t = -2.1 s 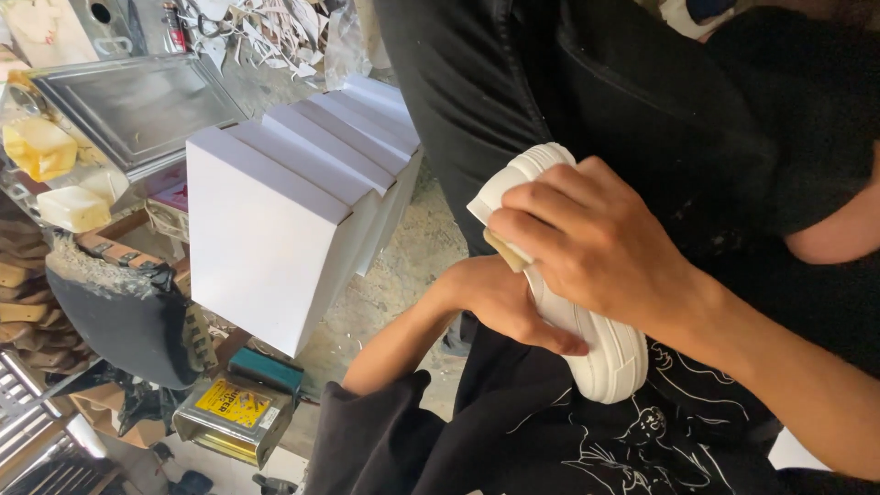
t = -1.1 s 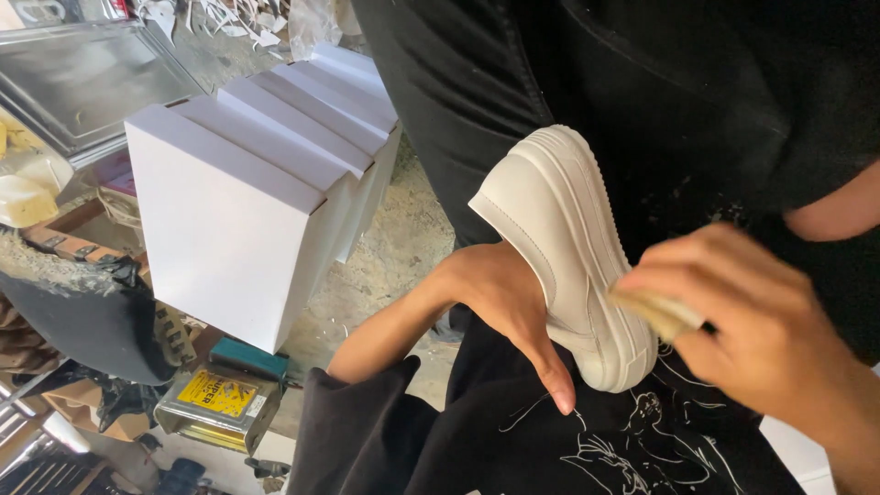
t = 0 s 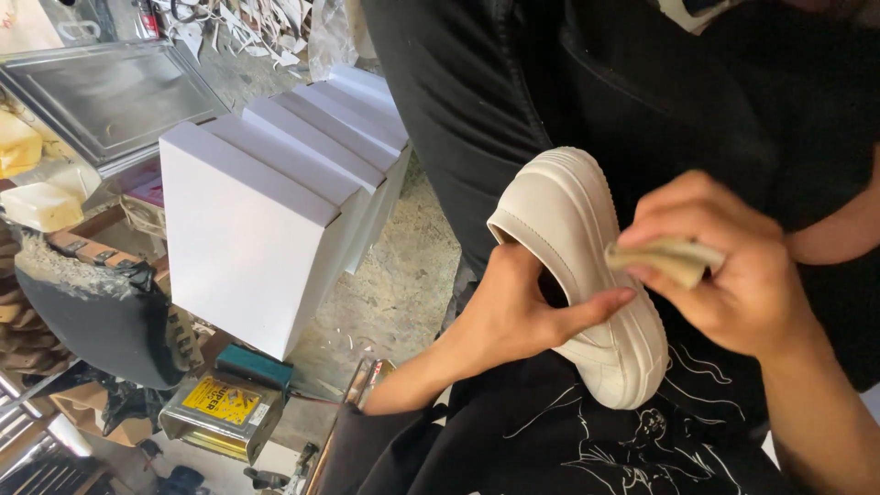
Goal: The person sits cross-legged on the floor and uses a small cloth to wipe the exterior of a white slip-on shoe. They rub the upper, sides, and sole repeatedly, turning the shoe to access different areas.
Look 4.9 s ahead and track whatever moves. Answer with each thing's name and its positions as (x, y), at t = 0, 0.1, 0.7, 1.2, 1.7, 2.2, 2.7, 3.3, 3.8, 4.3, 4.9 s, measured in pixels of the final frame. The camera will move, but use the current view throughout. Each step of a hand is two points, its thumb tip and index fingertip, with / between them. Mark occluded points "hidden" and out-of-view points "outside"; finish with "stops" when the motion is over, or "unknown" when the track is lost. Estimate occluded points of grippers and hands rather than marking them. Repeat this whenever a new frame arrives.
white slip-on shoe: (584, 275) (583, 269) (573, 267) (573, 262) (581, 277) (639, 292) (847, 317) (821, 273) outside outside outside
small rolled tan cloth: (665, 260) (624, 280) (542, 241) (576, 268) (529, 220) (711, 304) outside outside outside outside outside
left hand: (623, 299)/(610, 256) (606, 290)/(591, 263) (590, 294)/(581, 249) (599, 303)/(587, 260) (594, 302)/(589, 254) (647, 325)/(654, 289) (841, 412)/(799, 375) (793, 345)/(765, 352) outside/(869, 411) outside outside/(829, 410)
right hand: (619, 255)/(619, 231) (593, 269)/(587, 251) (588, 218)/(534, 215) (565, 251)/(559, 234) (546, 210)/(522, 198) (657, 279)/(672, 264) outside outside outside outside outside

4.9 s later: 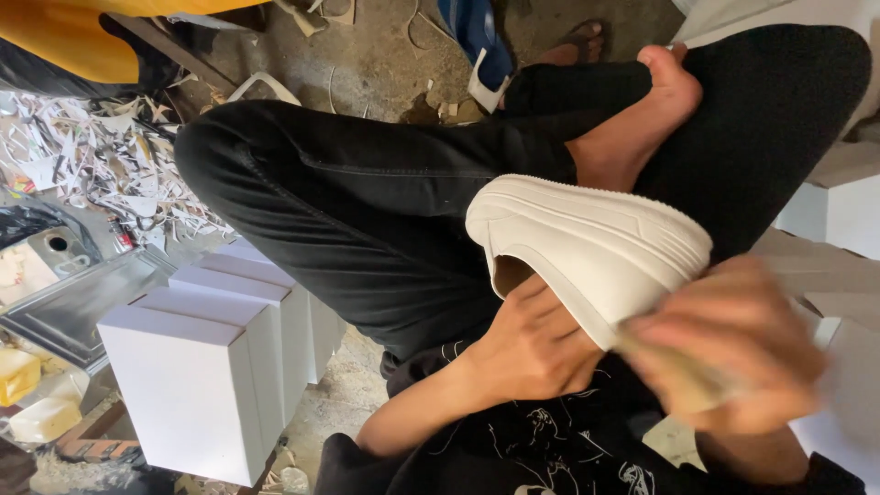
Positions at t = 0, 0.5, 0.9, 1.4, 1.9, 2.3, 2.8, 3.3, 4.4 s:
white slip-on shoe: (584, 252) (590, 267) (600, 261) (537, 294) (493, 273) (503, 272) (505, 273) (495, 273) (498, 264)
small rolled tan cloth: (681, 374) (722, 298) (655, 402) (663, 381) (465, 418) (490, 379) (500, 337) (517, 336) (468, 435)
left hand: (603, 354)/(581, 344) (687, 354)/(641, 352) (678, 353)/(630, 356) (556, 438)/(504, 400) (480, 408)/(470, 383) (493, 404)/(489, 373) (501, 412)/(493, 373) (488, 401)/(465, 373) (482, 411)/(455, 375)
right hand: (645, 337)/(652, 324) (688, 293)/(700, 266) (643, 353)/(664, 336) (613, 378)/(616, 347) (478, 382)/(460, 372) (471, 385)/(460, 364) (492, 359)/(474, 335) (494, 357)/(482, 348) (484, 398)/(462, 391)

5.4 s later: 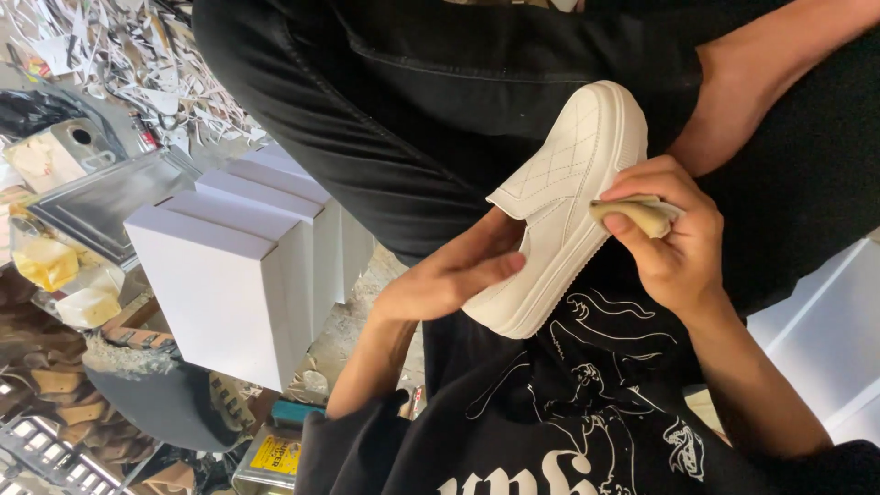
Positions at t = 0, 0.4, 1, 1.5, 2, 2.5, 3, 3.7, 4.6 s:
small rolled tan cloth: (638, 214) (549, 266) (540, 271) (521, 296) (617, 198) (576, 230) (596, 233) (529, 286) (495, 353)
left hand: (525, 259)/(551, 196) (458, 192)/(552, 214) (451, 191)/(549, 213) (481, 188)/(560, 210) (477, 180)/(565, 201) (476, 179)/(567, 199) (472, 183)/(558, 202) (482, 178)/(571, 198) (491, 183)/(567, 201)
right hand: (603, 218)/(607, 202) (552, 254)/(542, 246) (523, 285)/(505, 280) (539, 274)/(517, 273) (581, 213)/(572, 213) (560, 234)/(547, 226) (558, 264)/(546, 252) (524, 296)/(513, 282) (527, 306)/(495, 310)

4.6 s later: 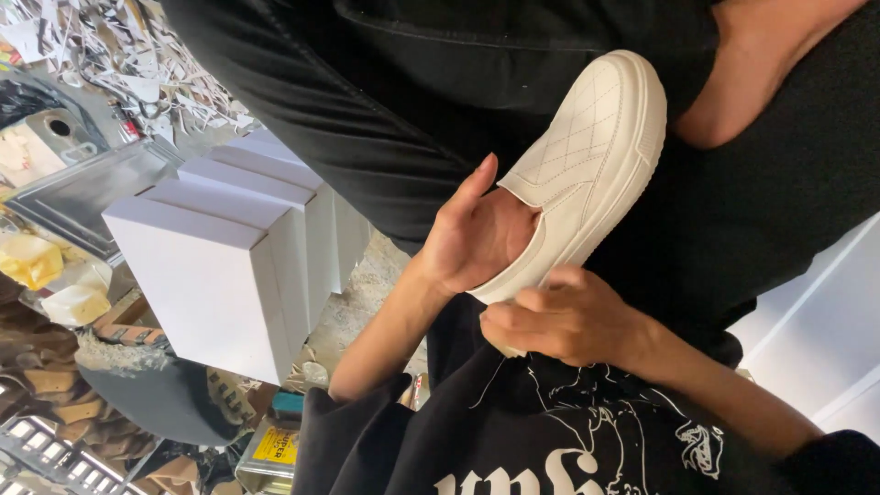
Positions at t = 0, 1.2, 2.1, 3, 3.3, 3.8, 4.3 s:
white slip-on shoe: (577, 186) (573, 190) (584, 173) (580, 184) (584, 185) (554, 179) (557, 175)
small rolled tan cloth: (503, 344) (577, 250) (562, 235) (601, 225) (737, 165) (578, 246) (597, 223)
left hand: (497, 162)/(580, 180) (501, 160)/(578, 168) (517, 162)/(595, 173) (508, 171)/(580, 166) (514, 192)/(579, 170) (524, 224)/(569, 167) (511, 222)/(558, 173)
right hand: (537, 293)/(502, 298) (605, 223)/(572, 208) (581, 199)/(558, 199) (616, 194)/(592, 194) (704, 147)/(720, 142) (566, 206)/(575, 206) (581, 186)/(593, 184)

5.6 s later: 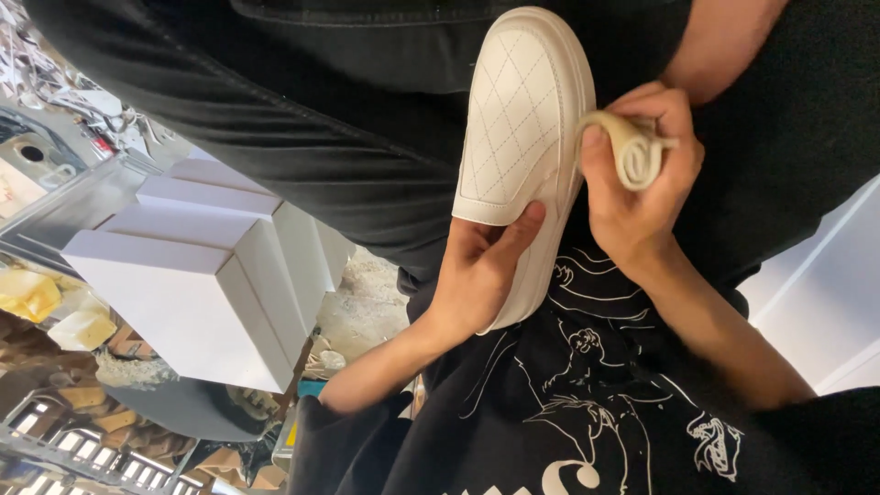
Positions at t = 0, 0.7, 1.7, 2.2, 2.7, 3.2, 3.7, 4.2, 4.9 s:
white slip-on shoe: (523, 165) (527, 165) (529, 171) (528, 169) (526, 175) (527, 174) (562, 244) (564, 252) (537, 242)
small rolled tan cloth: (628, 148) (625, 176) (611, 197) (625, 176) (622, 175) (614, 188) (813, 256) (784, 263) (675, 339)
left hand: (540, 204)/(540, 149) (550, 199)/(539, 140) (552, 199)/(542, 139) (551, 200)/(540, 141) (554, 201)/(536, 140) (558, 202)/(539, 140) (542, 293)/(554, 222) (551, 312)/(554, 234) (548, 326)/(530, 231)
right hand: (578, 143)/(605, 140) (562, 169)/(586, 164) (581, 165)/(598, 169) (583, 163)/(600, 167) (584, 167)/(601, 173) (577, 170)/(599, 175) (766, 261)/(749, 233) (744, 273)/(726, 243) (601, 304)/(603, 269)

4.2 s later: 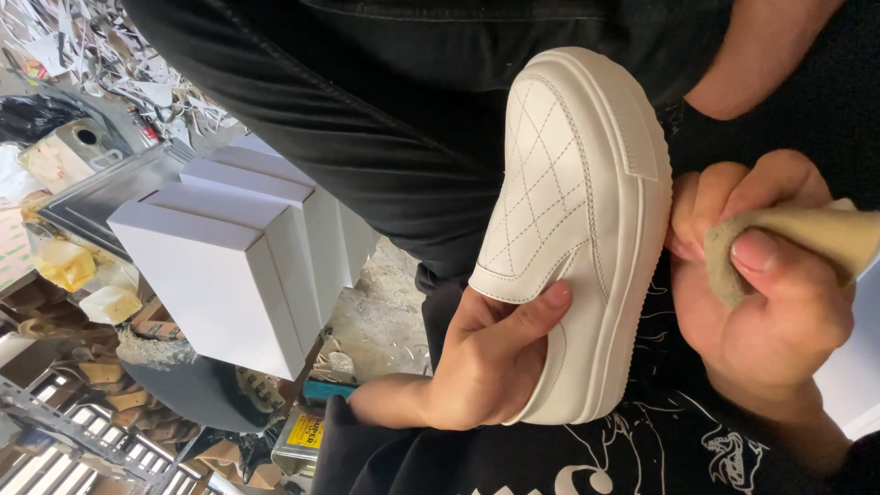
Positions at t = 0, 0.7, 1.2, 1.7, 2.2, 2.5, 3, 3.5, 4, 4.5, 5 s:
white slip-on shoe: (577, 237) (551, 223) (552, 218) (556, 219) (562, 224) (564, 227) (566, 228) (561, 203) (547, 181) (558, 181) hidden
small rolled tan cloth: (795, 245) (682, 321) (650, 356) (661, 316) (670, 311) (674, 318) (677, 318) (634, 301) (625, 237) (695, 38) outside
left hand: (561, 292)/(569, 221) (557, 303)/(545, 214) (560, 313)/(554, 226) (563, 316)/(560, 228) (564, 318)/(565, 232) (565, 321)/(571, 233) (558, 316)/(567, 233) (568, 290)/(577, 223) (528, 238)/(540, 179) (535, 200)/(565, 173) unknown
right hand: (753, 251)/(738, 229) (610, 286)/(615, 252) (631, 273)/(579, 274) (625, 304)/(593, 277) (634, 291)/(597, 282) (637, 308)/(601, 285) (626, 312)/(605, 285) (596, 249)/(624, 250) (574, 229)/(593, 200) (673, 28)/(674, 20) outside

